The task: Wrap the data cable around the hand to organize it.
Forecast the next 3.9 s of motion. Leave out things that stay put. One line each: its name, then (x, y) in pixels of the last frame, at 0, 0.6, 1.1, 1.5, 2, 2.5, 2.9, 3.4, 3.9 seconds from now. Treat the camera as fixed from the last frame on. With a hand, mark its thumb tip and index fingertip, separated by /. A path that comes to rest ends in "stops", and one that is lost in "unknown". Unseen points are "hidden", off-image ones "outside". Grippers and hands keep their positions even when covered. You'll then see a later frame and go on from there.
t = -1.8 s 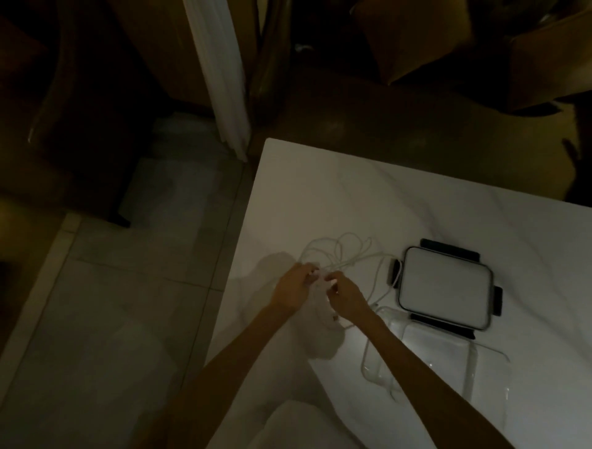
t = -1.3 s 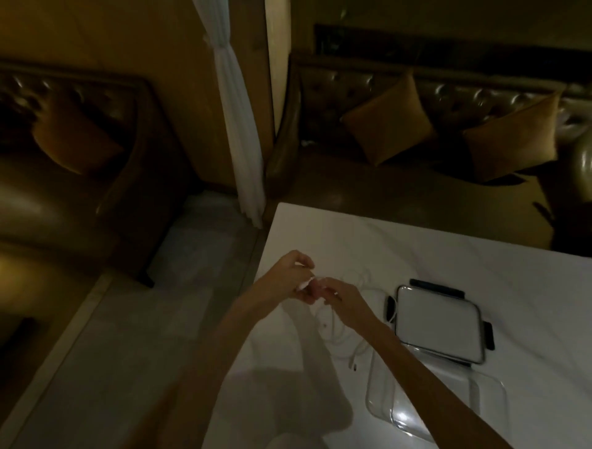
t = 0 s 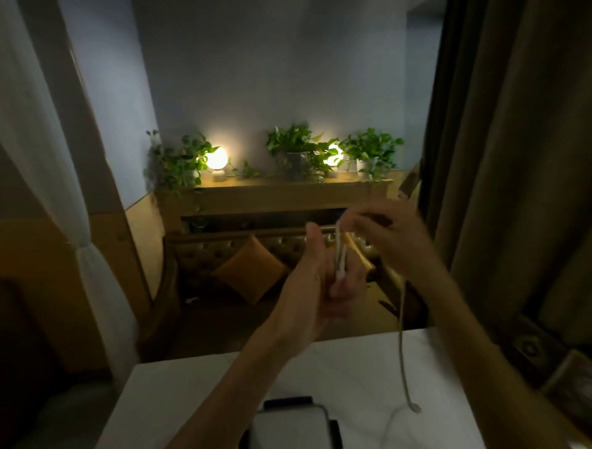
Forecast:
white data cable: (340, 259) (433, 301) (404, 272) (398, 246) (431, 289) (428, 308) (408, 336) (407, 351) (436, 310)
left hand: (310, 224)/(348, 286) (429, 266)/(452, 318) (394, 224)/(421, 267) (369, 194)/(434, 233) (409, 225)/(471, 285) (457, 294)/(463, 318) (442, 328)/(436, 354) (450, 317)/(441, 361) (428, 288)/(431, 339)
right hand: (347, 216)/(339, 224) (438, 267)/(436, 263) (438, 300)/(422, 298) (399, 277)/(390, 292) (416, 274)/(412, 277) (434, 274)/(420, 281) unknown

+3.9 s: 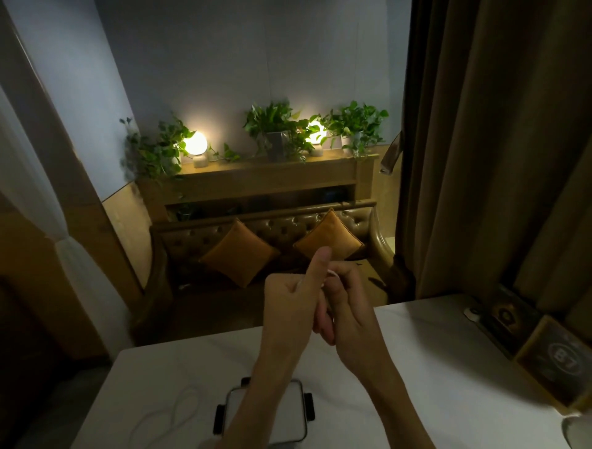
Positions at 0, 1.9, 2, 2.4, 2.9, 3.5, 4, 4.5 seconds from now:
white data cable: (328, 282) (346, 277) (338, 278) (332, 282) (331, 285) (331, 284) (328, 293) (333, 304)
right hand: (333, 277)/(314, 274) (357, 262)/(344, 259) (352, 260)/(340, 258) (348, 255)/(331, 262) (337, 264)/(334, 260) (343, 266)/(336, 261) (341, 264)/(332, 259) (336, 272)/(328, 279)

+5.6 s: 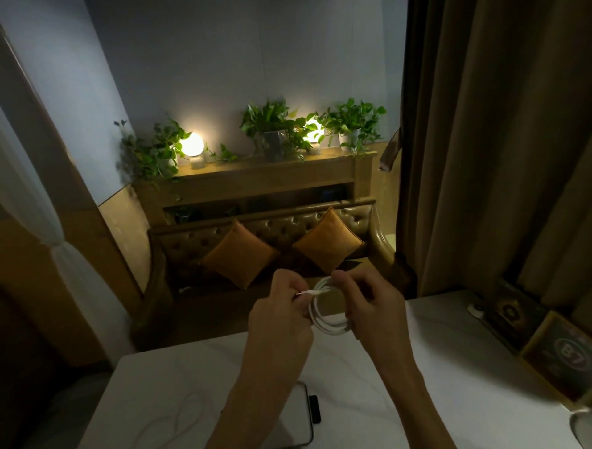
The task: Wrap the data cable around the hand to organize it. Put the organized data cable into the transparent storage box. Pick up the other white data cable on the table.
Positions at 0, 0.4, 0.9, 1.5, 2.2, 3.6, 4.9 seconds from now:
white data cable: (329, 306) (320, 324) (308, 319) (266, 402) outside outside hidden
white data cable: (174, 423) (174, 423) (174, 423) (174, 423) (174, 423) (151, 441) (196, 134)
left hand: (306, 291)/(306, 289) (316, 297)/(321, 301) (295, 301)/(311, 295) (258, 403)/(263, 386) outside outside (134, 7)/(181, 5)
right hand: (340, 279)/(336, 280) (316, 288)/(319, 292) (334, 301)/(318, 296) (282, 396)/(284, 386) outside outside (181, 43)/(169, 79)

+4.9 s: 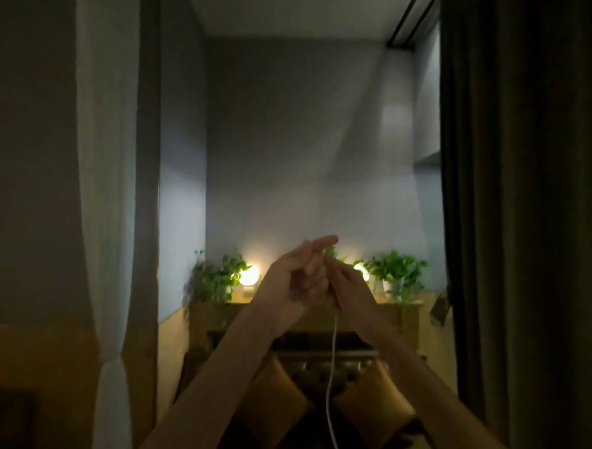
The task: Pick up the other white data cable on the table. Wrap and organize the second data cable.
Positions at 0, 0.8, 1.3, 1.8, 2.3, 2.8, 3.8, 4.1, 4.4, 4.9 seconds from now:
white data cable: (333, 319) (472, 306) (431, 348) (389, 324) (408, 352) (425, 389) (432, 403) (431, 401) (430, 407) (421, 421)
left hand: (314, 248)/(337, 246) (481, 294)/(507, 315) (424, 316)/(449, 356) (365, 279)/(403, 310) (365, 302)/(416, 316) (413, 344)/(447, 391) (423, 409)/(422, 391) (415, 407)/(418, 391) (409, 411)/(409, 404) (417, 427)/(418, 408)
right hand: (324, 256)/(311, 275) (455, 256)/(441, 253) (446, 321)/(436, 315) (420, 394)/(410, 400) (410, 363)/(396, 362) (429, 348)/(420, 349) (444, 381)/(428, 375) (448, 380)/(429, 373) (447, 385)/(429, 379) (430, 410)/(427, 391)

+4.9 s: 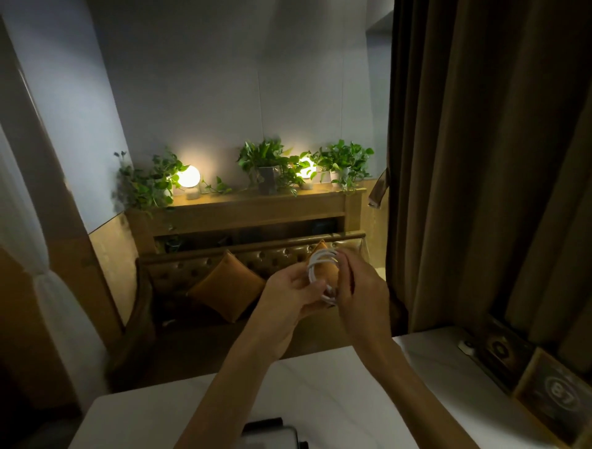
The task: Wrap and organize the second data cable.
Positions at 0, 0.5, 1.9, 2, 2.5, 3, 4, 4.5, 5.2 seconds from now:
white data cable: (326, 275) (318, 288) (316, 291) (318, 296) (319, 299) (326, 304) (339, 319) (326, 352) (301, 372)
left hand: (321, 281)/(326, 266) (305, 280)/(315, 276) (300, 287)/(308, 285) (302, 290)/(310, 289) (313, 301)/(324, 299) (316, 297)/(322, 301) (332, 321)/(334, 323) (309, 352)/(314, 358) (293, 374)/(293, 364)
right hand: (337, 266)/(337, 251) (330, 270)/(316, 270) (363, 326)/(346, 314) (371, 323)/(354, 311) (339, 334)/(340, 331) (346, 336)/(339, 315) (355, 315)/(368, 313) (329, 361)/(337, 349) (303, 380)/(310, 364)

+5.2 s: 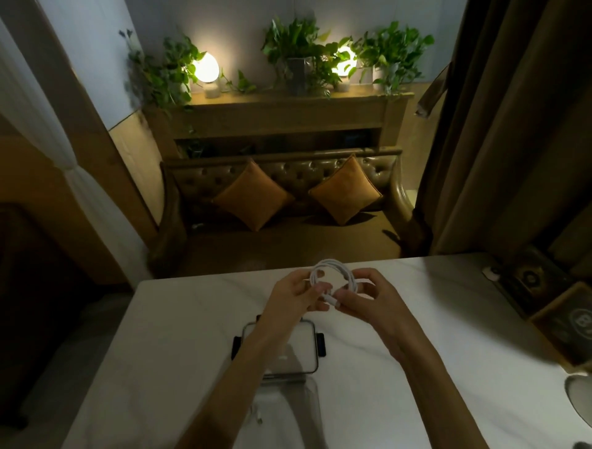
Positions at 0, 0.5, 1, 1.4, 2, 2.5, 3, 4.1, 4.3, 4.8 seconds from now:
white data cable: (333, 281) (316, 295) (298, 322) (292, 318) (291, 316) (310, 317) (316, 306) (319, 298) (331, 295) (327, 297)
left hand: (324, 282)/(325, 273) (307, 299)/(308, 294) (293, 305)/(300, 315) (281, 302)/(291, 316) (291, 319)/(298, 325) (296, 299)/(298, 285) (302, 301)/(312, 298) (287, 283)/(297, 276) (302, 281)/(311, 274) (315, 277)/(323, 270)
right hand: (336, 289)/(343, 275) (342, 292)/(331, 286) (319, 309)/(310, 303) (309, 310)/(306, 304) (307, 327)/(297, 332) (321, 306)/(318, 313) (327, 290)/(321, 288) (337, 293)/(329, 286) (348, 291)/(338, 284) (343, 292)/(337, 282)

